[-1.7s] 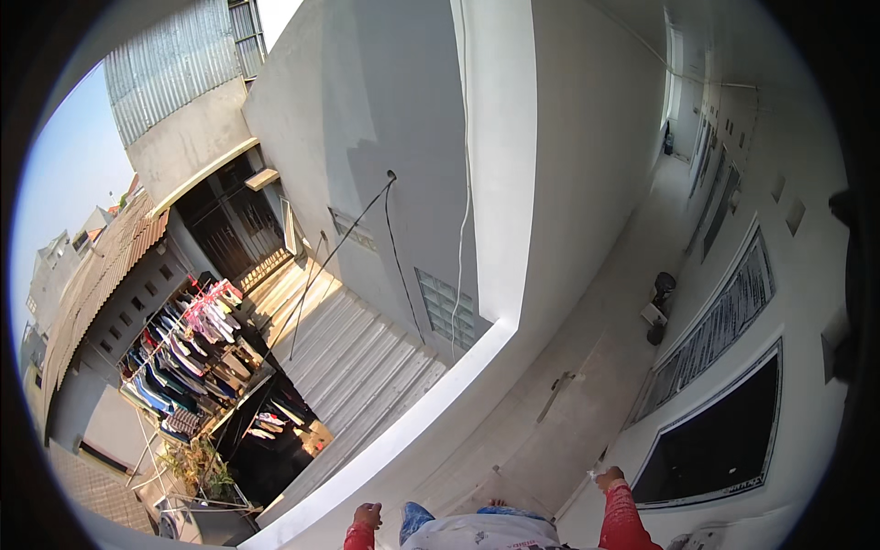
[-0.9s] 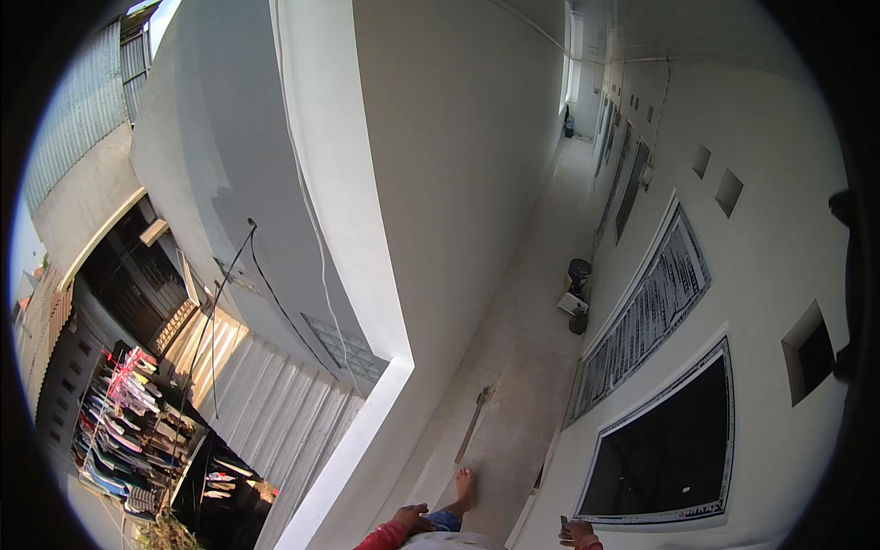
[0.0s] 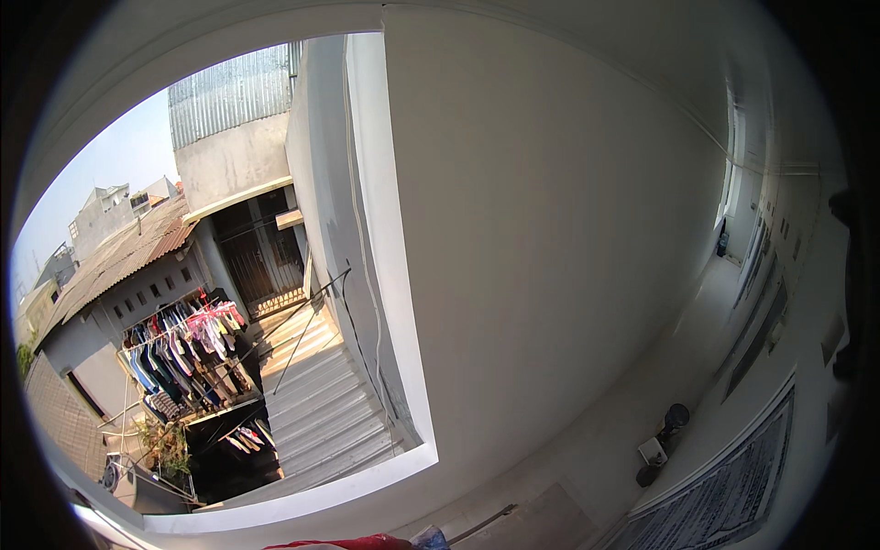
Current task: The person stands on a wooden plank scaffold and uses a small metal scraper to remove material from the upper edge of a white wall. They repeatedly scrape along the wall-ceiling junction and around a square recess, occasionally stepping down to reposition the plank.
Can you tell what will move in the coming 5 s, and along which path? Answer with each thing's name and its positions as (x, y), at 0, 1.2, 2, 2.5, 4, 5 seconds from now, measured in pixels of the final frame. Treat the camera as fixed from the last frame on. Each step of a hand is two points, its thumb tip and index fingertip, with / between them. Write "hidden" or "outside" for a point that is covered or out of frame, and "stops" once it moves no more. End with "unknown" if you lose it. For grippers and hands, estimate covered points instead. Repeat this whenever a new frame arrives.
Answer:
small metal scraper: hidden (584, 465) (611, 463) (596, 458) (593, 434) (591, 442)
left hand: (435, 533)/(425, 531) (493, 492)/(479, 514) (482, 463)/(493, 478) (507, 507)/(502, 513) (510, 431)/(514, 423) (523, 483)/(524, 497)
right hand: outside (590, 465)/(589, 468) (614, 463)/(614, 465) (599, 458)/(599, 460) (596, 433)/(595, 435) (594, 442)/(592, 445)

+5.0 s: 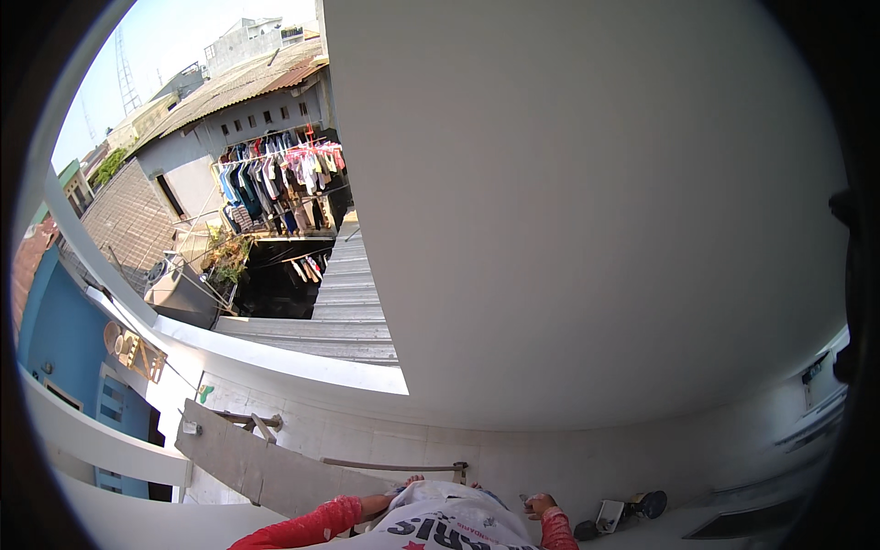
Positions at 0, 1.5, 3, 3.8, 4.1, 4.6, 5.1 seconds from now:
small metal scraper: (524, 499) (557, 423) hidden hidden hidden hidden hidden
left hand: (407, 493)/(408, 499) (539, 81)/(531, 4) unknown
right hand: (526, 503)/(522, 502) (561, 428)/(561, 427) unknown

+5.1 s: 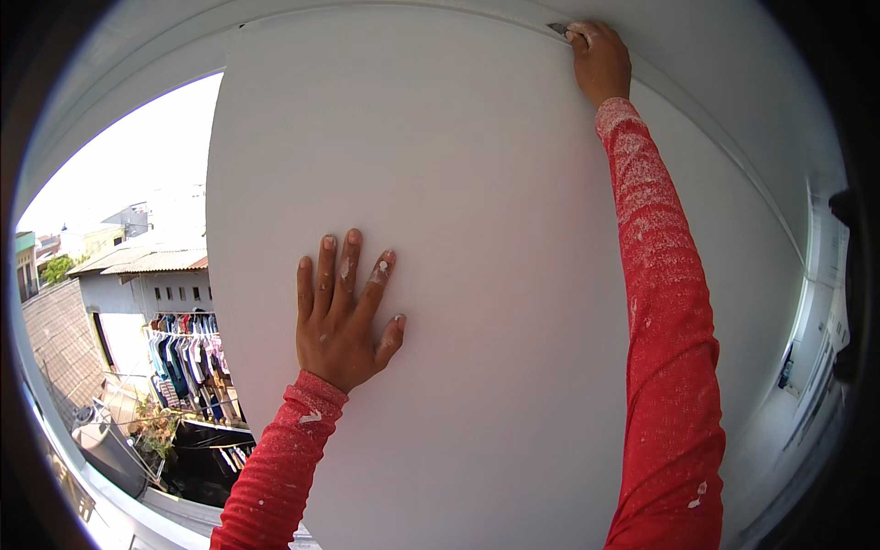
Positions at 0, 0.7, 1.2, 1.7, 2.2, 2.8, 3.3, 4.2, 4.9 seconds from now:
small metal scraper: (560, 29) (549, 15) (532, 21) (541, 11) (523, 17) (508, 20) (532, 11) (504, 13) (502, 21)
right hand: (578, 27)/(580, 23) (554, 16)/(556, 12) (554, 17)/(555, 13) (546, 14)/(549, 9) (540, 15)/(541, 10) (528, 15)/(528, 11) (536, 15)/(537, 9) (517, 11)/(521, 5) (515, 18)/(518, 12)

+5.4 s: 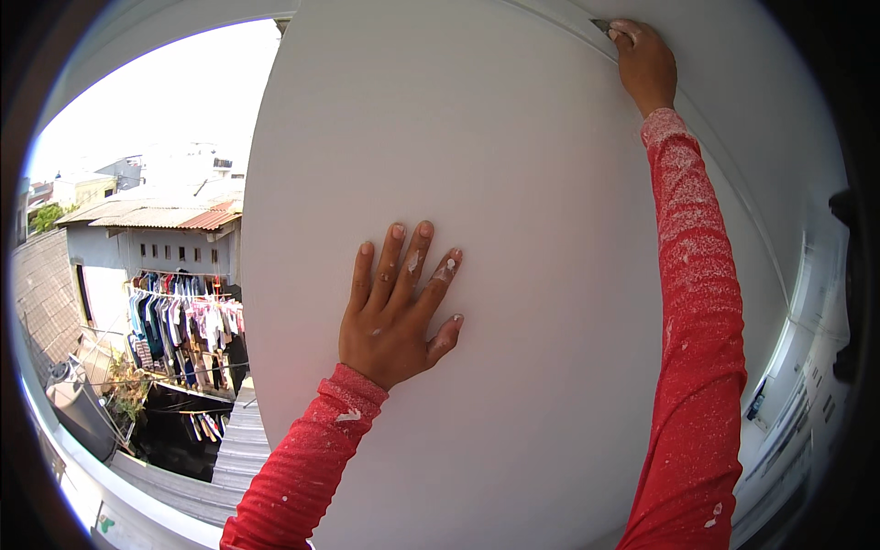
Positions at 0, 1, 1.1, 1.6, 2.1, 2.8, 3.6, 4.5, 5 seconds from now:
small metal scraper: (602, 26) (575, 22) (585, 22) (574, 23) (579, 11) (562, 12) (556, 7) (550, 2) outside
right hand: (608, 30)/(608, 24) (594, 27)/(594, 20) (594, 26)/(596, 20) (591, 25)/(592, 20) (584, 16)/(584, 10) (578, 12)/(579, 6) (576, 7)/(579, 2) (568, 3)/outside outside

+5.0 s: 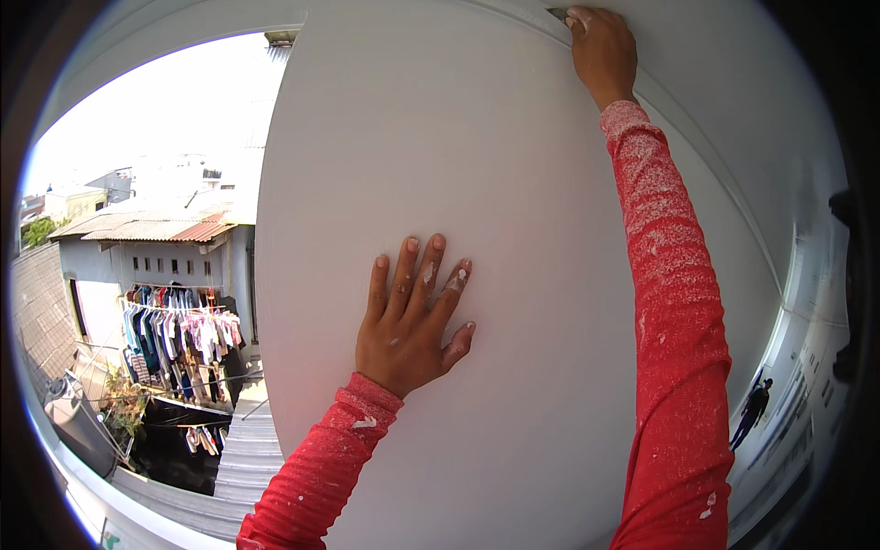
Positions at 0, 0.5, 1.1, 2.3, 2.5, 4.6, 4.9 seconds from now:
small metal scraper: (558, 14) (541, 15) (539, 11) (531, 20) hidden outside outside
right hand: (569, 22)/(567, 17) (561, 16)/(561, 9) (560, 15)/(559, 12) (549, 22)/(547, 19) (513, 22)/(514, 22) outside outside

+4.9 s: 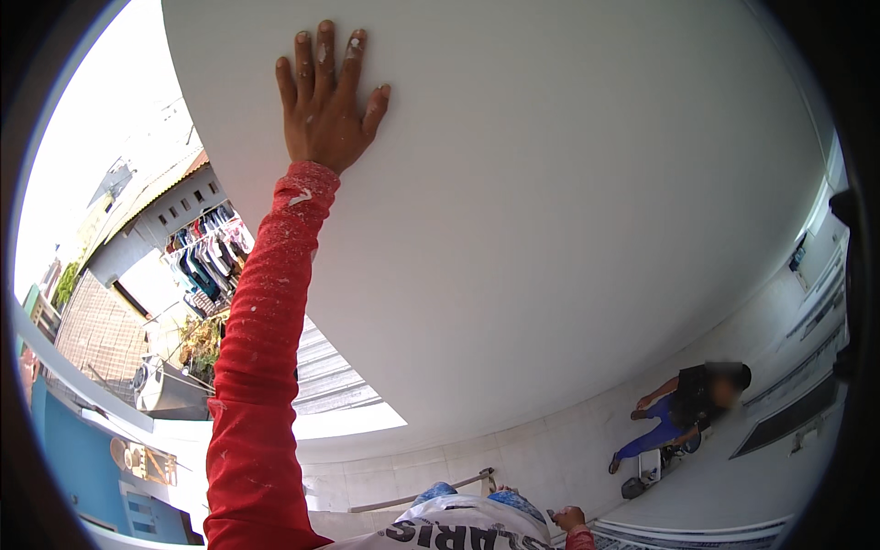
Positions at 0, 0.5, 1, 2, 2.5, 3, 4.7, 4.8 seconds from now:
small metal scraper: (551, 514) (550, 501) (537, 515) (557, 106) hidden hidden hidden hidden
left hand: (381, 84)/(361, 35) (384, 301)/(375, 267) (394, 509)/(391, 510) (425, 166)/(410, 128) (429, 170)/(414, 132) (433, 174)/(419, 134) stops
right hand: (552, 516)/(557, 519) (547, 500)/(553, 499) (539, 530)/(538, 531) (575, 116)/(574, 108) unknown

